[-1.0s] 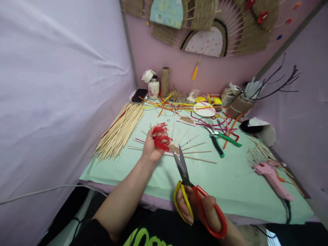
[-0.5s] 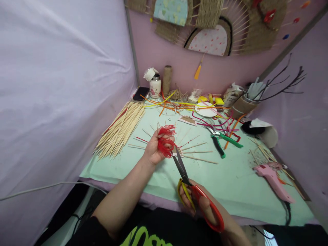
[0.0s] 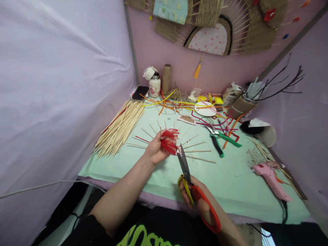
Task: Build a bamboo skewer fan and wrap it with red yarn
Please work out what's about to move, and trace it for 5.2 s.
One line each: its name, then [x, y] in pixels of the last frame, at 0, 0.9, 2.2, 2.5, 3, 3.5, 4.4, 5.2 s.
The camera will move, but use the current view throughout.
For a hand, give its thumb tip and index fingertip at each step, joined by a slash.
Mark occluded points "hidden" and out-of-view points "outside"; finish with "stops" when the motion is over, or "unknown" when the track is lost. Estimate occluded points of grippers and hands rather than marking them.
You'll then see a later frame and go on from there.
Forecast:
scissors with red and yellow handles: [189, 184] [190, 189] [185, 185] [187, 183] [208, 174] [202, 163] [201, 147] [191, 147]
bundle of red yarn strands: [168, 141] [158, 139] [165, 138] [167, 137] [164, 142] [164, 145] [171, 144] [173, 147]
left hand: [168, 130]/[163, 137] [159, 124]/[153, 135] [165, 127]/[159, 139] [166, 130]/[161, 139] [161, 128]/[157, 140] [162, 127]/[158, 141] [170, 130]/[164, 141] [172, 127]/[173, 137]
right hand: [205, 201]/[181, 191] [212, 211]/[183, 199] [199, 200]/[175, 189] [199, 199]/[178, 190] [212, 188]/[195, 174] [185, 168]/[193, 161] [184, 147]/[190, 147] [176, 154]/[185, 150]

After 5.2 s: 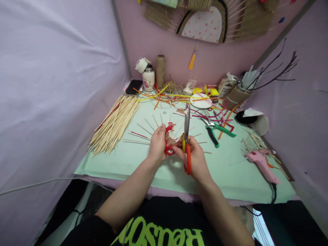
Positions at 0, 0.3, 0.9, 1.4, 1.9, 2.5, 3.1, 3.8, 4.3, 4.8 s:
scissors with red and yellow handles: [186, 139] [194, 134] [187, 141] [197, 129] [205, 126] [205, 129] [203, 170] [197, 164] [203, 159] [211, 133]
bundle of red yarn strands: [169, 141] [171, 141] [166, 141] [167, 142] [176, 142] [172, 143] [168, 142] [172, 142] stops
left hand: [167, 121]/[168, 130] [170, 122]/[173, 129] [163, 120]/[164, 133] [170, 124]/[166, 137] [183, 131]/[178, 134] [177, 127]/[173, 132] [172, 126]/[168, 132] [178, 129]/[173, 132] [174, 127]/[169, 133] [175, 128]/[170, 135]
right hand: [172, 147]/[181, 142] [178, 139]/[185, 137] [173, 147]/[180, 144] [182, 133]/[190, 131] [189, 129]/[195, 128] [187, 130]/[193, 129] [209, 170]/[192, 181] [198, 160]/[185, 171] [205, 157]/[192, 166] [191, 136]/[194, 136]

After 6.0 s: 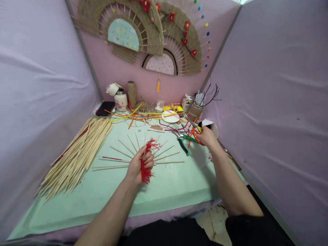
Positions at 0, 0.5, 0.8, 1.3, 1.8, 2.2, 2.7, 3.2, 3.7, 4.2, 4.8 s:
bundle of red yarn strands: [146, 161] [144, 160] [143, 153] [144, 143] [146, 148] [149, 148] [151, 145] [152, 144] [154, 148] stops
left hand: [147, 145]/[143, 154] [142, 145]/[142, 153] [140, 143]/[139, 143] [142, 135]/[144, 131] [143, 132]/[149, 133] [145, 134]/[150, 133] [149, 144]/[150, 143] [153, 144]/[151, 145] [150, 142]/[146, 142] [148, 147]/[147, 141] [150, 150]/[151, 144]
right hand: [194, 135]/[198, 133] [194, 132]/[198, 130] [189, 127]/[193, 125] [148, 138]/[147, 137] [148, 145]/[150, 140] [150, 144]/[149, 145] [154, 142]/[154, 144] [152, 145]/[153, 141] [154, 143]/[157, 139] [156, 144]/[156, 139] [156, 139]/[156, 145]

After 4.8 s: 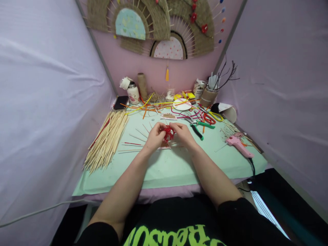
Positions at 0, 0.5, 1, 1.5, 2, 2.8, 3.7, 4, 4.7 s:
bundle of red yarn strands: [168, 133] [167, 132] [167, 131] [165, 133] [169, 131] [177, 128] [164, 139] [164, 140] [161, 132]
left hand: [165, 133]/[165, 128] [167, 126]/[165, 128] [164, 123]/[160, 126] [167, 124]/[162, 127] [165, 127]/[159, 120] [161, 133]/[164, 126] [167, 126]/[164, 128] [167, 128]/[164, 129] [163, 124]/[159, 124]
right hand: [170, 123]/[170, 129] [168, 126]/[169, 127] [172, 124]/[172, 125] [166, 129]/[164, 128] [170, 124]/[171, 124] [180, 117]/[181, 118] [164, 131]/[169, 126] [164, 132]/[168, 126] [164, 131]/[164, 131]

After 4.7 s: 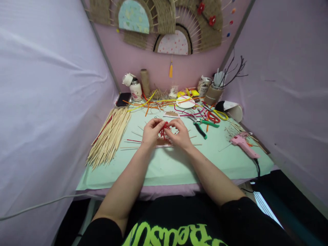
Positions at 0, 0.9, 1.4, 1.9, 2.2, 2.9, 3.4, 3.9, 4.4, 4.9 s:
bundle of red yarn strands: [164, 130] [162, 129] [161, 128] [168, 130] [162, 129] [173, 140] [174, 136] [174, 134] [169, 130] [169, 136]
left hand: [165, 121]/[162, 122] [160, 119]/[158, 121] [158, 119]/[156, 121] [167, 124]/[166, 125] [158, 118]/[156, 120] [174, 128]/[172, 129] [182, 137]/[181, 139] [170, 126]/[173, 120] [175, 130]/[176, 129] [176, 130]/[174, 137]
right hand: [166, 129]/[167, 129] [170, 127]/[171, 124] [168, 132]/[169, 134] [169, 127]/[168, 120] [170, 128]/[169, 130] [171, 125]/[169, 125] [176, 122]/[174, 123] [174, 124]/[172, 124] [170, 123]/[169, 124] [173, 122]/[170, 124]

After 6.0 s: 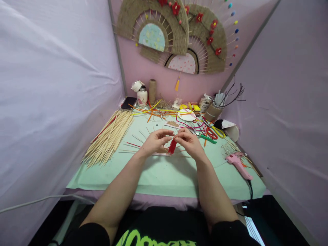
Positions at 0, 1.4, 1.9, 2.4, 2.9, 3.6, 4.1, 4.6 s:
bundle of red yarn strands: [172, 146] [171, 143] [171, 141] [171, 140] [168, 145] [171, 140] [170, 141] [166, 142]
left hand: [173, 138]/[173, 133] [176, 144]/[176, 131] [175, 141]/[175, 142] [176, 139]/[173, 144] [176, 137]/[172, 145] [176, 137]/[172, 145] [176, 136]/[173, 143] [172, 134]/[172, 140]
right hand: [175, 138]/[175, 139] [173, 137]/[173, 137] [173, 136]/[174, 138] [174, 135]/[175, 137] [173, 138]/[171, 137] [174, 135]/[171, 137] [173, 137]/[171, 137] [176, 134]/[172, 131]

